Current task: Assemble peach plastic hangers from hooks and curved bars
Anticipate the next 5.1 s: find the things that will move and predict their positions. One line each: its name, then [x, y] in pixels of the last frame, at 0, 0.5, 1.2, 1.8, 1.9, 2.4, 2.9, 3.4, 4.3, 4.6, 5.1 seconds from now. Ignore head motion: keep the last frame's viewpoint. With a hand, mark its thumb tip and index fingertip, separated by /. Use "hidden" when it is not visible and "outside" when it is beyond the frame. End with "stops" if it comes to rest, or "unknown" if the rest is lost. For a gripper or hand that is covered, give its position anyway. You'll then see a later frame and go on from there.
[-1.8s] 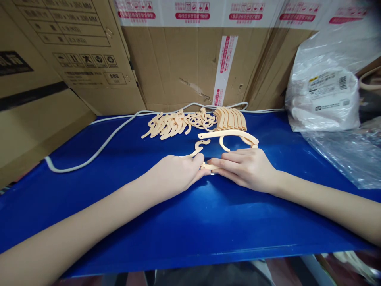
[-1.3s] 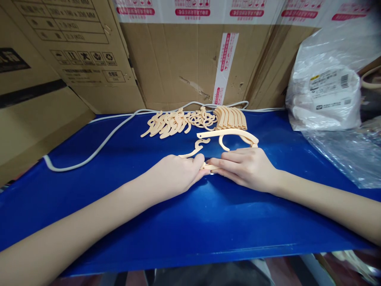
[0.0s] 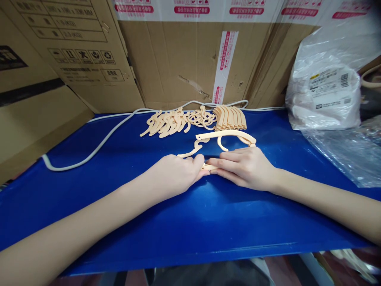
peach plastic folding hanger: [229, 140] [229, 140] [229, 142] [229, 141] [227, 142] [228, 141] [228, 141] [229, 141] [218, 145] [217, 150] [218, 154]
left hand: [209, 170]/[193, 169] [210, 169]/[192, 168] [206, 170]/[195, 168] [209, 170]/[195, 170] [209, 170]/[195, 171] [210, 167]/[193, 169] [214, 173]/[193, 174] [210, 172]/[198, 175] [205, 167]/[195, 170] [206, 172]/[195, 175] [208, 178]/[197, 182]
right hand: [215, 171]/[208, 163] [215, 171]/[209, 163] [215, 169]/[210, 163] [215, 171]/[210, 164] [215, 171]/[210, 165] [216, 168]/[210, 162] [217, 172]/[208, 164] [215, 172]/[213, 163] [224, 142]/[219, 147] [222, 145]/[217, 149] [219, 150]/[214, 152]

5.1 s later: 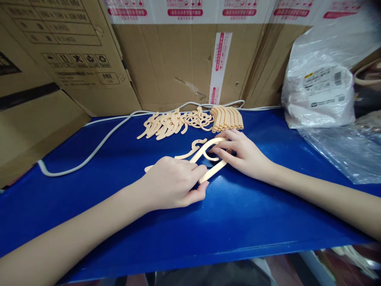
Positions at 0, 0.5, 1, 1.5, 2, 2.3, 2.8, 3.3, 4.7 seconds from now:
peach plastic folding hanger: [213, 155] [214, 159] [219, 164] stops
small peach plastic hook piece: hidden hidden [190, 198] [200, 195] [200, 189] stops
left hand: [204, 179]/[193, 183] [211, 195]/[195, 188] [196, 196]/[201, 194] [190, 190]/[206, 196] [191, 183]/[204, 185] stops

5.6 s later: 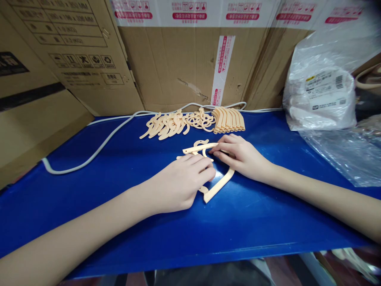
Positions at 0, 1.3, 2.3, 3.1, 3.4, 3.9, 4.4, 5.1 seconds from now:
peach plastic folding hanger: [221, 166] [218, 154] [219, 151] [215, 155] [216, 158] [216, 159] [216, 160] [215, 157]
left hand: [195, 182]/[207, 185] [206, 181]/[215, 182] [206, 173]/[212, 169] [208, 172]/[210, 170] [208, 173]/[211, 170] [208, 173]/[209, 169] [209, 174]/[209, 171] [208, 177]/[208, 174]
right hand: [215, 153]/[210, 155] [220, 146]/[212, 148] [220, 144]/[213, 145] [221, 151]/[211, 153] [222, 154]/[211, 157] [222, 155]/[211, 159] [221, 157]/[211, 162] [218, 152]/[212, 156]

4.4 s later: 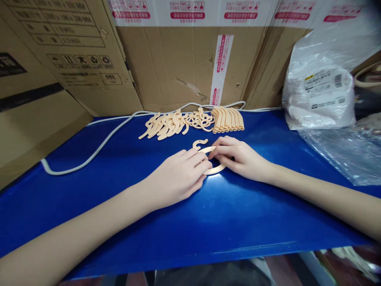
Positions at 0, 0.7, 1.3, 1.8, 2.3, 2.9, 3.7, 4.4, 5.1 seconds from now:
peach plastic folding hanger: [214, 160] [214, 157] [217, 157] [216, 158] [222, 168] [209, 171] [210, 173] [204, 175] [203, 175]
small peach plastic hook piece: hidden hidden hidden hidden hidden [181, 146] [174, 150] [165, 154] [167, 151]
left hand: [207, 174]/[208, 171] [207, 177]/[206, 174] [204, 183]/[201, 182] [208, 183]/[199, 181] [206, 182]/[203, 183] [199, 175]/[202, 177] [207, 175]/[203, 175] [200, 166]/[194, 167] [200, 169]/[194, 170]
right hand: [219, 156]/[209, 161] [216, 152]/[211, 156] [224, 148]/[211, 151] [220, 150]/[211, 147] [224, 150]/[222, 162] [222, 162]/[215, 170] [220, 162]/[211, 168] [216, 165]/[205, 169] [216, 165]/[205, 168]

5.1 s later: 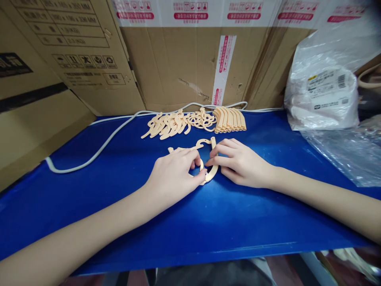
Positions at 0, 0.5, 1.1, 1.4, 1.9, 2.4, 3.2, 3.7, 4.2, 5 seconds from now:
peach plastic folding hanger: [206, 175] [203, 174] [203, 175] [203, 178] [207, 182] [206, 169] [201, 165] stops
small peach plastic hook piece: [171, 150] [166, 151] [170, 148] [171, 149] [178, 149] [190, 134] [201, 137] stops
left hand: [203, 168]/[197, 169] [202, 167]/[193, 169] [198, 167]/[191, 174] [207, 169]/[190, 178] [200, 171]/[194, 179] [204, 169]/[200, 171] [205, 163]/[202, 165] [206, 163]/[202, 159] stops
right hand: [219, 165]/[208, 167] [220, 158]/[210, 157] [218, 161]/[212, 166] [216, 167]/[214, 171] [213, 177]/[208, 167] [211, 188]/[210, 167] [212, 176]/[212, 168] stops

